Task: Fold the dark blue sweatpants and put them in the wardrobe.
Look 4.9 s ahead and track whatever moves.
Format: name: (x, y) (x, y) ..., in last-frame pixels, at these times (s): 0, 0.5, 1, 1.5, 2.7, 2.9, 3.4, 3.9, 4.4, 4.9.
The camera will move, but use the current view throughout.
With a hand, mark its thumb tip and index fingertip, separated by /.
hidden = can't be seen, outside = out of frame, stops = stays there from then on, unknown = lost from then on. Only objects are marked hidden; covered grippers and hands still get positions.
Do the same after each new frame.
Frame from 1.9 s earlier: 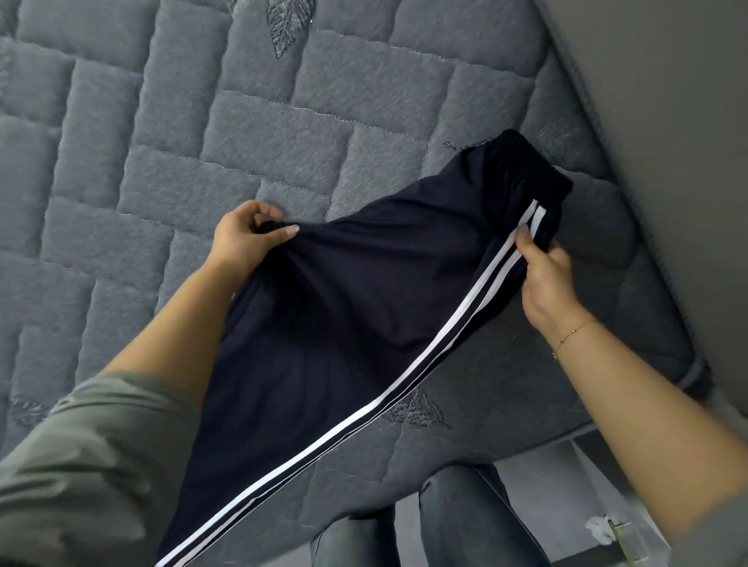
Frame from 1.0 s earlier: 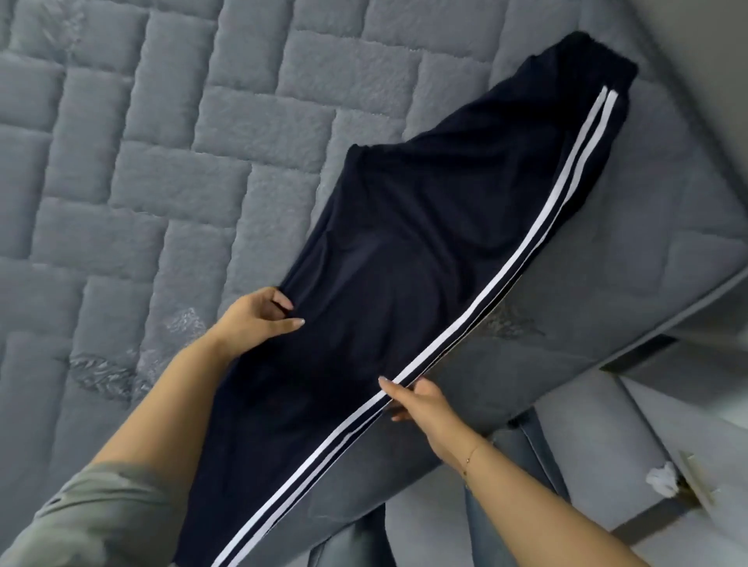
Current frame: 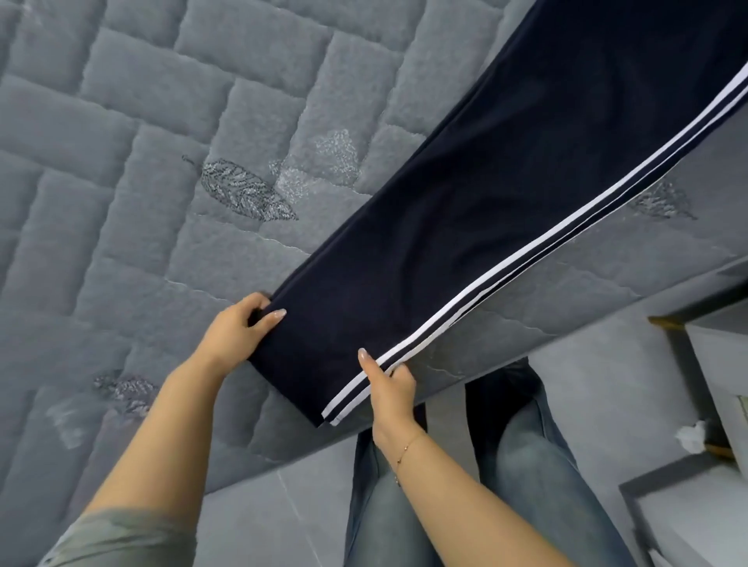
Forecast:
dark navy sweatpants with white stripes: (573, 129) (526, 150) (551, 132) (574, 121) (526, 143) (488, 179) (369, 277) (370, 283) (376, 282) (284, 323)
left hand: (284, 311)/(272, 321) (239, 321)/(222, 322) (434, 198)/(424, 172) (563, 1)/outside (525, 110)/(480, 134) (475, 146)/(462, 150) (244, 333)/(252, 340) (278, 352)/(262, 367) (368, 319)/(325, 293) (221, 422)/(221, 405)
right hand: (358, 350)/(366, 353) (300, 405)/(308, 403) (537, 222)/(530, 229) outside/(745, 51) (594, 128)/(576, 89) (587, 113)/(579, 61) (416, 219)/(399, 175) (470, 210)/(487, 168) (463, 197)/(458, 175) (267, 364)/(245, 286)

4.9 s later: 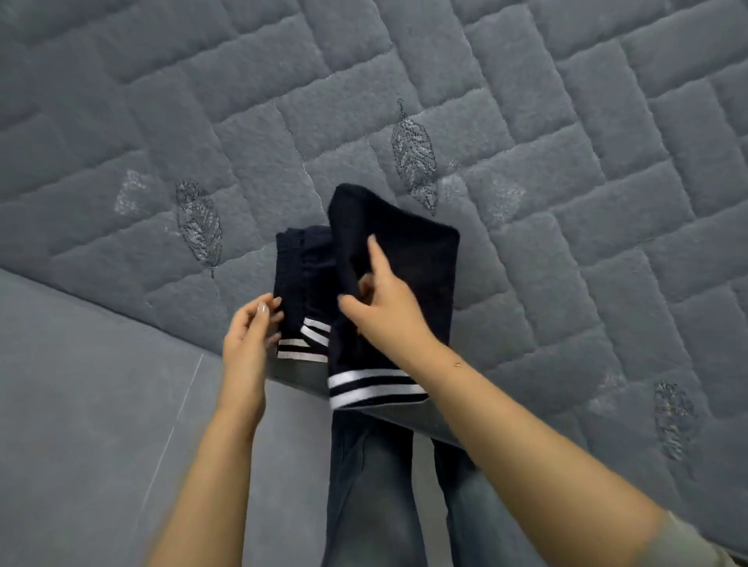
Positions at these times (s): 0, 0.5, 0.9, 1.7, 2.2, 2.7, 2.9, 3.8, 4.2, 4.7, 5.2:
dark navy sweatpants with white stripes: (380, 281) (352, 299) (344, 300) (287, 501) hidden hidden hidden hidden hidden hidden hidden
left hand: (266, 303)/(278, 292) (308, 320)/(302, 317) (277, 332)/(257, 341) outside/(247, 529) unknown
right hand: (345, 297)/(377, 230) (382, 281)/(357, 255) (345, 253)/(363, 216) (322, 491)/(313, 430) unknown

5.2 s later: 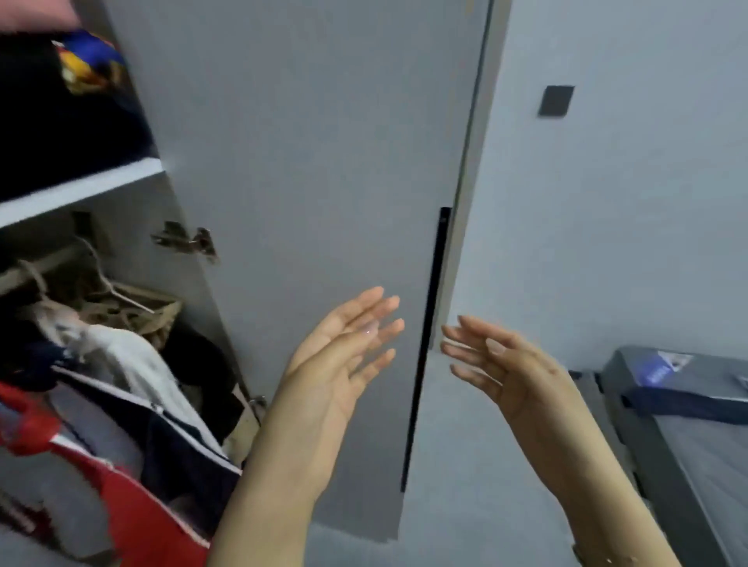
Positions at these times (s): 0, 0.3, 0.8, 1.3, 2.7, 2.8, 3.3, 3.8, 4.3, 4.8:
shiny dark blue sweatpants with white stripes: (707, 407) (707, 407) (707, 407) (707, 407) outside outside outside outside outside outside
left hand: (383, 335)/(390, 294) (625, 352)/(629, 328) outside outside outside outside outside outside outside unknown
right hand: (499, 349)/(468, 323) (694, 387)/(672, 363) outside outside outside outside outside outside outside unknown

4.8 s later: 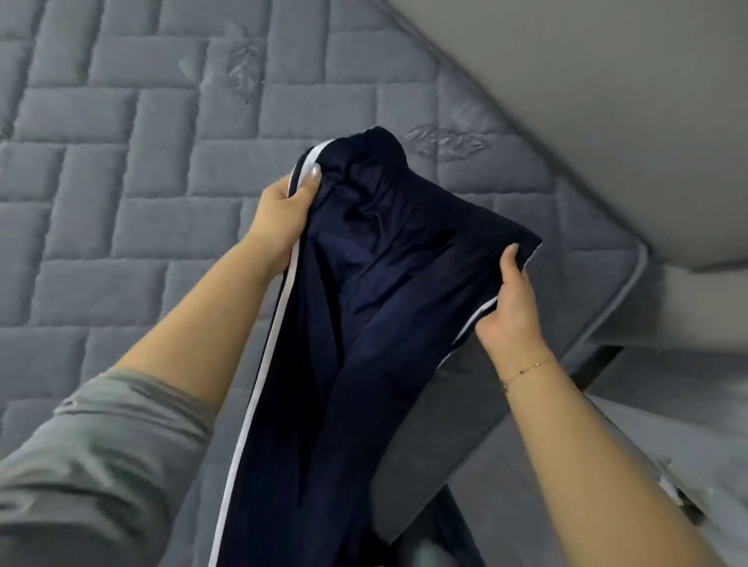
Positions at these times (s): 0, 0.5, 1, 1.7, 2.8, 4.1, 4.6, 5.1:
shiny dark blue sweatpants with white stripes: (345, 386) (387, 378) (353, 402) (344, 359) (126, 463) (252, 421) (192, 484) (239, 516)
left hand: (312, 174)/(328, 187) (364, 299)/(342, 273) (284, 512)/(279, 512) (117, 516)/(99, 546) outside outside outside outside
right hand: (500, 244)/(482, 242) (509, 302)/(526, 286) (352, 511)/(346, 493) outside outside (392, 565)/outside outside outside

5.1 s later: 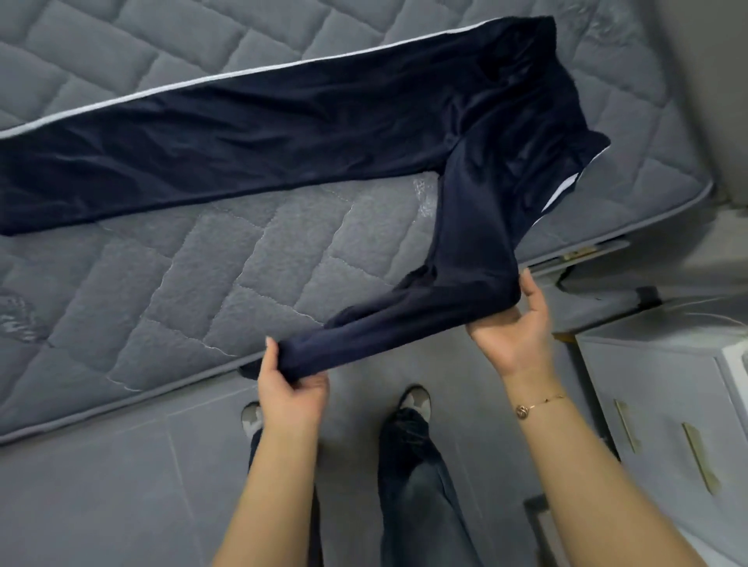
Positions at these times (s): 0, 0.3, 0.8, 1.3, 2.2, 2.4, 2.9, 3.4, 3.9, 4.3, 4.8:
shiny dark blue sweatpants with white stripes: (374, 140) (358, 131) (288, 99) (300, 120) (210, 120) (204, 124) (201, 116) (295, 104) (329, 116) (349, 96) (345, 106)
left hand: (282, 330)/(297, 327) (176, 315)/(164, 336) (59, 125)/(20, 157) (113, 189)/(88, 205) (33, 182)/outside (39, 182)/(18, 199) outside (216, 117)/(208, 100) (428, 56)/(418, 37) (414, 38)/(403, 15) (439, 152)/(415, 160)
right hand: (513, 269)/(486, 254) (516, 195)/(513, 194) (414, 31)/(427, 27) (289, 121)/(281, 103) (141, 90)/(153, 88) (120, 85)/(132, 87) (107, 100)/(115, 100) (314, 101)/(302, 89) (539, 89)/(538, 67) (528, 19)/(540, 8) (523, 53)/(533, 58)

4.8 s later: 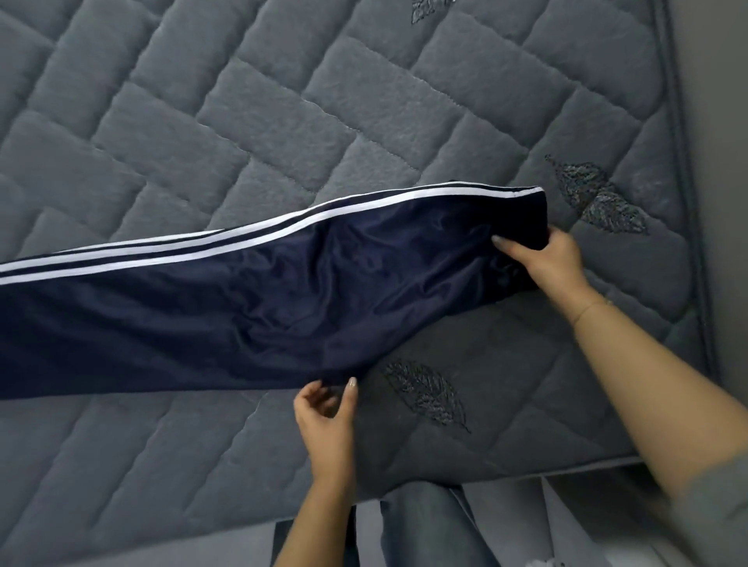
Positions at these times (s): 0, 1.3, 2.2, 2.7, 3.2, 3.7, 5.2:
shiny dark blue sweatpants with white stripes: (245, 310) (231, 326) (139, 340) (69, 337) (35, 332) (7, 339) outside
left hand: (354, 380)/(327, 377) (325, 349)/(316, 380) (108, 325)/(162, 312) (93, 333)/(101, 300) outside outside outside
right hand: (493, 237)/(513, 229) (508, 267)/(531, 244) (157, 386)/(167, 339) (233, 335)/(252, 280) (93, 335)/(104, 282) (114, 343)/(114, 304) outside

